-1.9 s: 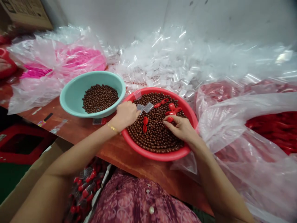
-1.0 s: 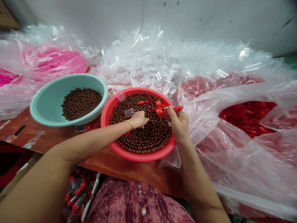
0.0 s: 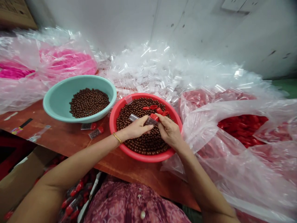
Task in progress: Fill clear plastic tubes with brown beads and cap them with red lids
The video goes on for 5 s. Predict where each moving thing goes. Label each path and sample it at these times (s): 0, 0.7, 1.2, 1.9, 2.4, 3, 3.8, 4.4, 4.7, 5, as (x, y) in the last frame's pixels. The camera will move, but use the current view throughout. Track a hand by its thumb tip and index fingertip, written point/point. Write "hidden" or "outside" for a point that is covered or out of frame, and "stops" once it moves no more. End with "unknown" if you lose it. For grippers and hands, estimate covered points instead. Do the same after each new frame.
clear plastic tube: (150, 121) (147, 125) (147, 125) (150, 135) (150, 134) (121, 131) (86, 126) hidden hidden hidden
clear plastic tube: (134, 118) (134, 118) (134, 118) (134, 118) (134, 118) (134, 118) (134, 118) (136, 121) (139, 121) (143, 120)
red plastic lid: (155, 118) (150, 121) (151, 122) (154, 133) (155, 133) (155, 135) (92, 126) hidden hidden hidden
left hand: (153, 127)/(153, 125) (146, 130)/(146, 128) (148, 130)/(147, 128) (151, 138)/(150, 131) (149, 135)/(148, 132) (149, 135)/(150, 134) (97, 128)/(90, 124) (135, 120)/(135, 120) (134, 123)/(134, 123) (145, 122)/(146, 122)
right hand: (159, 123)/(153, 114) (155, 127)/(149, 117) (155, 125)/(148, 121) (156, 108)/(142, 107) (152, 105)/(141, 110) (154, 107)/(142, 109) (136, 133)/(131, 133) (155, 124)/(156, 125) (157, 122)/(158, 123) (159, 119)/(160, 120)

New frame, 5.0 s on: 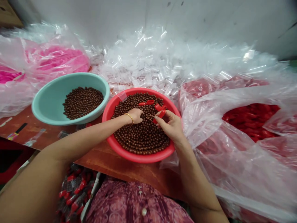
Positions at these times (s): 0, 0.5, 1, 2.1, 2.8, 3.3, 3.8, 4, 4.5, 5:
clear plastic tube: (138, 118) (145, 117) (142, 119) (143, 121) (139, 120) (140, 120) (143, 130) (144, 127) (81, 137) hidden
red plastic lid: (160, 115) (163, 117) (160, 120) (158, 115) (148, 116) (148, 116) (150, 130) (154, 125) (87, 135) hidden
left hand: (142, 120)/(143, 119) (147, 121)/(149, 116) (147, 118)/(148, 119) (149, 127)/(150, 124) (148, 127)/(146, 122) (147, 128)/(144, 126) (146, 134)/(145, 129) (150, 130)/(148, 125) (87, 138)/(85, 138) (126, 98)/(120, 94)
right hand: (155, 116)/(156, 117) (157, 118)/(162, 118) (154, 117)/(155, 117) (155, 117)/(155, 113) (151, 123)/(144, 112) (150, 121)/(144, 115) (143, 104)/(137, 100) (158, 97)/(138, 99) (152, 119)/(152, 114) (155, 116)/(155, 113)

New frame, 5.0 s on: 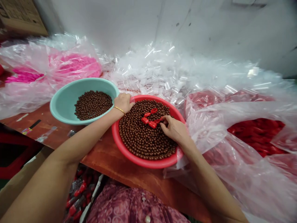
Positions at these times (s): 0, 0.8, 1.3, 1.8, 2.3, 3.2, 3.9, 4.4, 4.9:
clear plastic tube: hidden hidden (153, 115) (151, 113) (153, 113) (154, 114) (156, 125) (152, 117) (151, 117)
red plastic lid: (150, 113) (150, 118) (176, 112) (174, 118) (165, 120) (173, 116) (164, 118) (159, 113) (158, 112)
left hand: (135, 103)/(130, 99) (143, 117)/(144, 118) (156, 121)/(157, 116) (156, 122)/(154, 117) (155, 118)/(156, 112) (157, 119)/(158, 115) (158, 133)/(156, 130) (159, 124)/(158, 121) (156, 122)/(155, 120)
right hand: (162, 123)/(161, 119) (156, 118)/(155, 117) (171, 116)/(171, 114) (170, 116)/(173, 117) (165, 122)/(162, 120) (167, 118)/(167, 116) (160, 124)/(162, 128) (163, 113)/(157, 112) (161, 115)/(155, 109)

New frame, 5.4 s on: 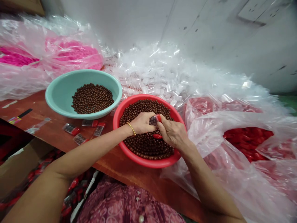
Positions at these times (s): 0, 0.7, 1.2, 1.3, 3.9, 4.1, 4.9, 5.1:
clear plastic tube: (153, 120) (153, 130) (82, 128) (70, 141) hidden hidden hidden hidden
red plastic lid: (158, 118) (159, 130) (90, 123) (77, 135) hidden hidden hidden hidden
red plastic lid: hidden hidden (137, 129) (138, 132) (149, 130) stops
bunch of clear plastic tubes: hidden hidden hidden hidden hidden (158, 94) (151, 112) (150, 111)
left hand: (156, 127)/(152, 125) (156, 135)/(154, 130) (92, 130)/(85, 130) (78, 141)/(69, 144) unknown
right hand: (159, 124)/(158, 116) (161, 105)/(149, 104) (143, 133)/(141, 130) (145, 133)/(143, 134) unknown

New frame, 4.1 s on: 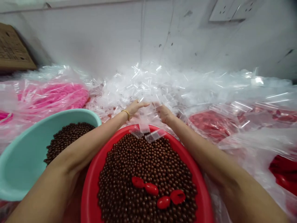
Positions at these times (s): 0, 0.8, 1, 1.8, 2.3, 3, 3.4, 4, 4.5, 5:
clear plastic tube: hidden hidden hidden (110, 190) (110, 190) (111, 187) (128, 190) (155, 195) (151, 213) (147, 206)
red plastic lid: (145, 185) (145, 185) (141, 185) (160, 191) (165, 181) (159, 201) (172, 176) (176, 173) (176, 170) (193, 176)
bunch of clear plastic tubes: (148, 121) (139, 156) (137, 154) stops
right hand: (149, 101)/(144, 105) (153, 157)/(152, 150) (148, 195)/(149, 185) (172, 216)/(170, 212) (177, 190)/(176, 192) (164, 211)/(161, 203) (172, 188)/(172, 176) (180, 185)/(179, 188) (180, 185)/(181, 194) (184, 191)/(182, 187)

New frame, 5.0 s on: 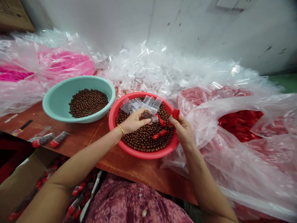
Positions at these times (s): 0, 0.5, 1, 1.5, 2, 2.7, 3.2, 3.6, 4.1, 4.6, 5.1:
clear plastic tube: (151, 116) (149, 116) (147, 119) (145, 122) (149, 128) (136, 126) hidden hidden hidden hidden hidden
clear plastic tube: hidden hidden hidden hidden hidden hidden (138, 120) (138, 120) (138, 122) (137, 134) (136, 134)
red plastic lid: (175, 114) (165, 115) (152, 115) (151, 120) (154, 127) (143, 124) hidden hidden hidden hidden hidden
red plastic lid: (160, 134) (160, 134) (160, 134) (160, 134) (160, 134) (160, 134) (158, 129) (161, 127) (163, 126) stops
left hand: (154, 122)/(152, 116) (154, 123)/(152, 119) (152, 124)/(151, 120) (149, 128)/(148, 125) (151, 135)/(149, 134) (143, 130)/(137, 128) unknown
right hand: (169, 117)/(168, 119) (161, 117)/(159, 117) (157, 120)/(151, 111) (153, 127)/(148, 116) (165, 114)/(152, 118) (164, 111)/(151, 111) (163, 130)/(159, 131) (164, 129)/(163, 133) stops

